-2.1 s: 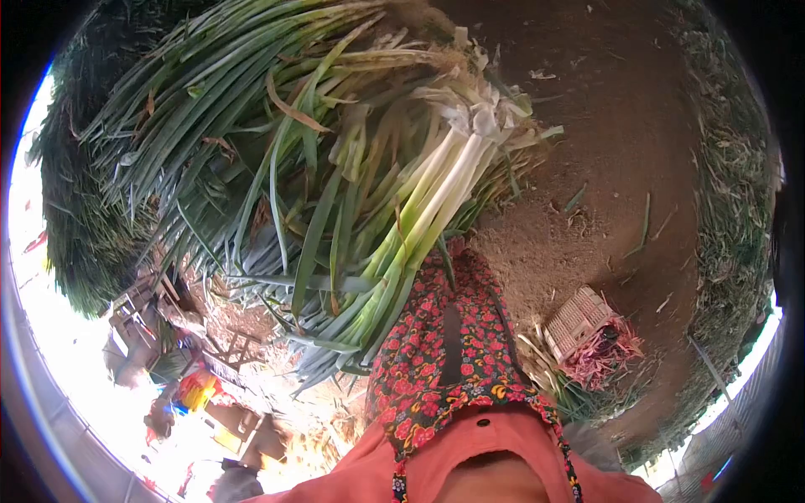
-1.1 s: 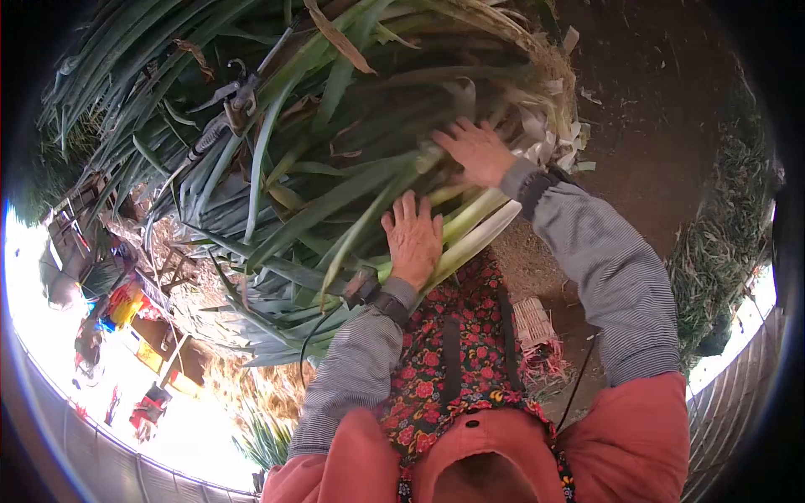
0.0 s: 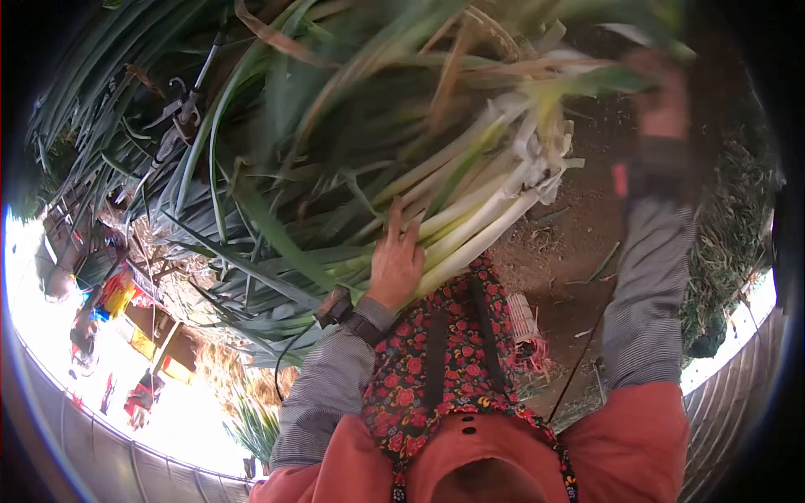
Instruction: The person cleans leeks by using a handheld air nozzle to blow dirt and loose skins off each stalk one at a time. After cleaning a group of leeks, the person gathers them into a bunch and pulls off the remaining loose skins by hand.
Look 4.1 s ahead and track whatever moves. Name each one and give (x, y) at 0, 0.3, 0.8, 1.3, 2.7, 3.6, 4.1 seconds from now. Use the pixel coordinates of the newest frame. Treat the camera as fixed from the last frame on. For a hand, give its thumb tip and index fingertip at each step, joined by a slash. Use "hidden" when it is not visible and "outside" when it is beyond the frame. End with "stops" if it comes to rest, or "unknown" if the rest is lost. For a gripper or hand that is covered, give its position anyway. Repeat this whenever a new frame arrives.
bunch of cleaned leeks: (434, 233) (443, 218) (448, 205) (467, 263) (428, 250) (420, 251) (415, 247)
loose green leek leaves: (610, 78) (659, 64) (655, 44) hidden hidden hidden hidden
left hand: (419, 250)/(416, 222) (418, 222)/(413, 192) (461, 185)/(437, 161) (477, 250)/(469, 223) (411, 251)/(406, 232) (415, 251)/(409, 228) (369, 207)/(355, 181)
right hand: (634, 70)/(629, 57) (643, 75)/(657, 81) (485, 34)/(505, 12) outside (458, 189)/(443, 162) (449, 168)/(432, 149) (487, 187)/(473, 160)

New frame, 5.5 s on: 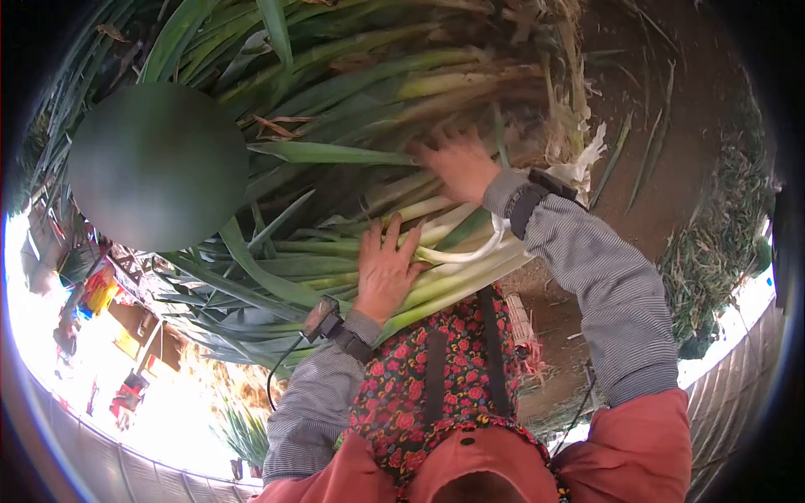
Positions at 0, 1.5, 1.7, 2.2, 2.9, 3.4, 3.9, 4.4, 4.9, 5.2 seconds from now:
bunch of cleaned leeks: (421, 258) (430, 225) (452, 180) (442, 175) (428, 275) (428, 246) (508, 454) (523, 498) (577, 447) (570, 420)
left hand: (427, 265)/(416, 229) (411, 179)/(404, 185) (425, 173)/(412, 178) (433, 178)/(420, 176) (421, 215)/(411, 214) (420, 217)/(406, 219) (523, 348)/(490, 291) outside/(628, 441) (629, 501)/(625, 421) (577, 472)/(578, 383)
right hand: (445, 180)/(415, 142) (471, 209)/(462, 207) (484, 196)/(491, 204) (497, 191)/(473, 169) (478, 262)/(459, 247) (418, 284)/(398, 277) outside/(494, 477) (554, 468)/(540, 457) (512, 287)/(511, 263) (594, 311)/(578, 284)

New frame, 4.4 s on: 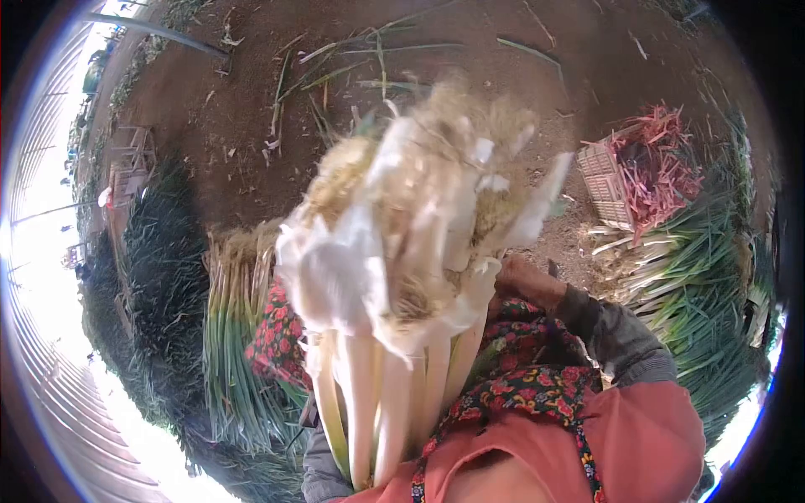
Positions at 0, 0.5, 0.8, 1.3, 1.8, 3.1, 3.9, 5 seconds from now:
bunch of cleaned leeks: (390, 352) (384, 292) (382, 290) (369, 292) (379, 287) (360, 303) (358, 299) (362, 293)
handful of loose leek skins: hidden hidden (383, 183) (358, 199) (341, 200) (332, 244) (413, 116) (413, 116)
left hand: (301, 317)/(326, 286) (305, 303)/(331, 281) (366, 309)/(356, 289) (359, 316)/(351, 293) (365, 319)/(359, 292) (356, 328)/(357, 295) (351, 344)/(346, 300) (342, 320)/(336, 300)
right hand: (488, 283)/(469, 297) (474, 232)/(457, 232) (398, 223)/(394, 232) (374, 229)/(383, 225) (382, 211)/(376, 210) (359, 268)/(365, 279) (483, 125)/(490, 126) (427, 90)/(431, 80)

